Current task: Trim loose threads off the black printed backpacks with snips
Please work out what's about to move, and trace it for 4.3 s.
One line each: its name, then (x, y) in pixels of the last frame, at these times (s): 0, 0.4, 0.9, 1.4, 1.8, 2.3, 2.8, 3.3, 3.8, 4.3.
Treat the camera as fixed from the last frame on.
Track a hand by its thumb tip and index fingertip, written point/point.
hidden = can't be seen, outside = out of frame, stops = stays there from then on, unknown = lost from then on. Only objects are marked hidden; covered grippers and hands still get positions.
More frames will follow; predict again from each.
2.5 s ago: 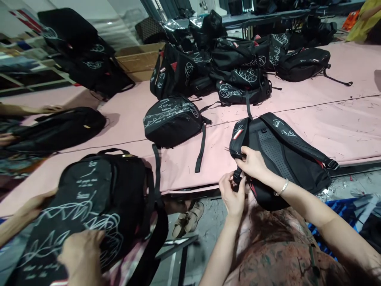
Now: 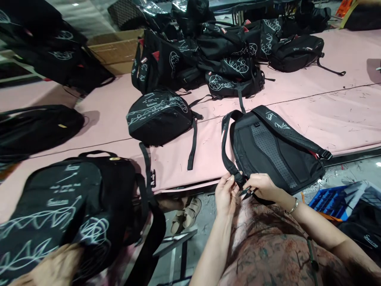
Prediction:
red-handled thread snips: (248, 191) (253, 173) (249, 167) (244, 185) (249, 197) (246, 198) (253, 188) (249, 186) (246, 188) (248, 191)
left hand: (236, 177)/(233, 174) (239, 179)/(234, 173) (242, 203)/(240, 195) (193, 210)/(189, 190) (227, 208)/(222, 179) (231, 209)/(227, 180) (230, 198)/(229, 183) (229, 193)/(230, 193) (235, 195)/(237, 193) (229, 194)/(229, 189)
right hand: (251, 187)/(245, 192) (245, 174)/(244, 174) (238, 171)/(248, 173) (238, 187)/(240, 182) (252, 200)/(246, 196) (248, 199)/(244, 198) (257, 191)/(253, 186) (255, 189)/(250, 186) (249, 190)/(244, 186) (252, 191)/(248, 192)

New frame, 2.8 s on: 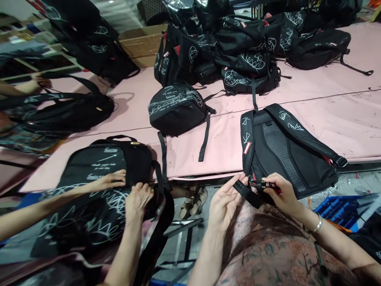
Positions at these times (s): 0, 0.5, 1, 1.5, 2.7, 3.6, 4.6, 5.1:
black printed backpack: (286, 150) (287, 151) (287, 150) (287, 150) (281, 154) (280, 154) (281, 159) (274, 162)
red-handled thread snips: (263, 185) (259, 182) (255, 184) (257, 187) (260, 155) (260, 154) (258, 158) (257, 160)
left hand: (239, 191)/(240, 177) (239, 187)/(239, 187) (244, 190)/(246, 188) (238, 188)/(238, 183) (251, 154)/(252, 157) (248, 152)/(250, 155) (247, 156)/(247, 154) (246, 166)/(245, 158)
right hand: (266, 189)/(263, 183) (265, 186)/(260, 183) (258, 186)/(253, 182) (262, 188)/(257, 188) (263, 156)/(263, 156) (263, 154)/(263, 153) unknown

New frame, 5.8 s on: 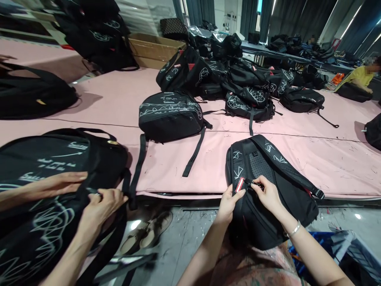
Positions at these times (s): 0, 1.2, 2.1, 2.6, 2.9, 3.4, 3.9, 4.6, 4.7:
black printed backpack: (270, 191) (264, 190) (261, 190) stops
red-handled thread snips: (254, 184) (243, 171) (238, 173) (235, 177) (236, 169) (240, 166) (236, 167) (236, 172) (237, 172)
left hand: (245, 191)/(243, 183) (234, 196)/(233, 187) (235, 194)/(233, 186) (236, 194)/(235, 185) (233, 190)/(232, 182) (229, 188)/(230, 181) (229, 188)/(230, 181) (236, 188)/(236, 175) (236, 188)/(236, 174)
right hand: (254, 185)/(254, 185) (242, 175)/(241, 173) (237, 177)/(237, 175) (234, 180)/(235, 178) (236, 173)/(236, 171) (241, 169)/(240, 166) (237, 171)/(236, 169) (236, 175)/(235, 174) (237, 175)/(237, 174)

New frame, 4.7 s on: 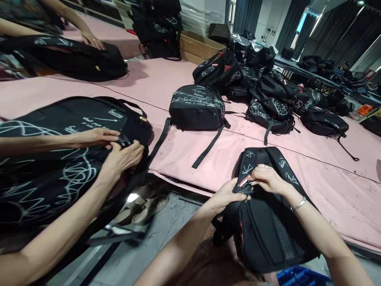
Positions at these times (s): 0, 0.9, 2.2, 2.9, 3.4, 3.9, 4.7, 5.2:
black printed backpack: (271, 208) (276, 209) (271, 203) (275, 203) (262, 194) stops
red-handled thread snips: (251, 181) (267, 191) (319, 218) (340, 251) (291, 245) (298, 239) (295, 230) (280, 249)
left hand: (248, 198)/(249, 183) (264, 198)/(262, 183) (230, 190)/(227, 192) (246, 244)/(269, 236) (276, 234)/(283, 225) (272, 219)/(272, 225) (276, 220)/(271, 226) (273, 202)/(270, 211)
right hand: (251, 184)/(251, 183) (272, 195)/(267, 191) (311, 217)/(315, 206) (327, 237)/(320, 230) (277, 246)/(276, 235) (289, 239)/(288, 227) (293, 232)/(292, 228) (271, 243)/(274, 232)

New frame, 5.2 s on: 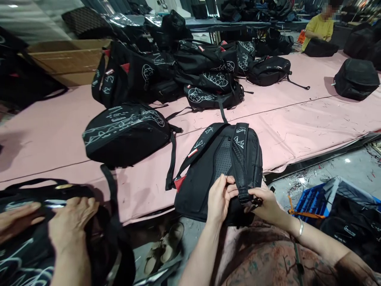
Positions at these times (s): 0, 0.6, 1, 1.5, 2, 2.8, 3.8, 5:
red-handled thread snips: (255, 202) (254, 196) (254, 181) (253, 182) (250, 183) (261, 180) (263, 184) (257, 186)
left hand: (225, 176)/(231, 183) (232, 176)/(230, 179) (235, 178)/(230, 182) (237, 178)/(232, 181) (238, 178)/(233, 181) (235, 178)/(231, 182) (239, 180)/(234, 177) (242, 189)/(243, 191)
right hand: (247, 203)/(247, 194) (252, 198)/(250, 189) (255, 182)/(253, 179) (252, 184)/(251, 181) (250, 184)/(251, 183) (255, 173)/(257, 178) (254, 185)/(255, 191) (256, 185)/(258, 189)

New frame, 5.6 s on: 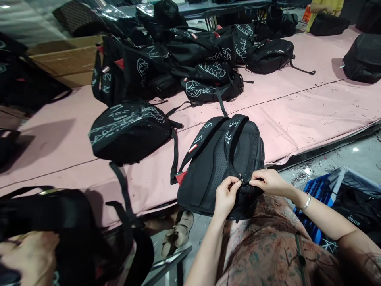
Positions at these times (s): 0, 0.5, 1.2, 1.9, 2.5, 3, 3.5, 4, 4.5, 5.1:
red-handled thread snips: (252, 182) (253, 184) (251, 197) (252, 200) (260, 181) (256, 182) (250, 175) (251, 187) (254, 186) (251, 163)
left hand: (241, 182)/(240, 185) (236, 179)/(234, 182) (236, 187)/(233, 181) (236, 184)/(238, 183) (238, 186)/(241, 184) (239, 187)/(242, 185) (247, 194)/(249, 195) (236, 171)/(238, 170) (228, 163)/(230, 168) (244, 179)/(240, 172)
right hand: (250, 181)/(253, 186) (249, 191)/(245, 182) (250, 189)/(249, 195) (251, 190)/(252, 197) (257, 182)/(256, 183) (254, 182)/(255, 186) (237, 177)/(241, 176) (239, 183)/(243, 188) (243, 183)/(242, 184) (251, 166)/(253, 163)

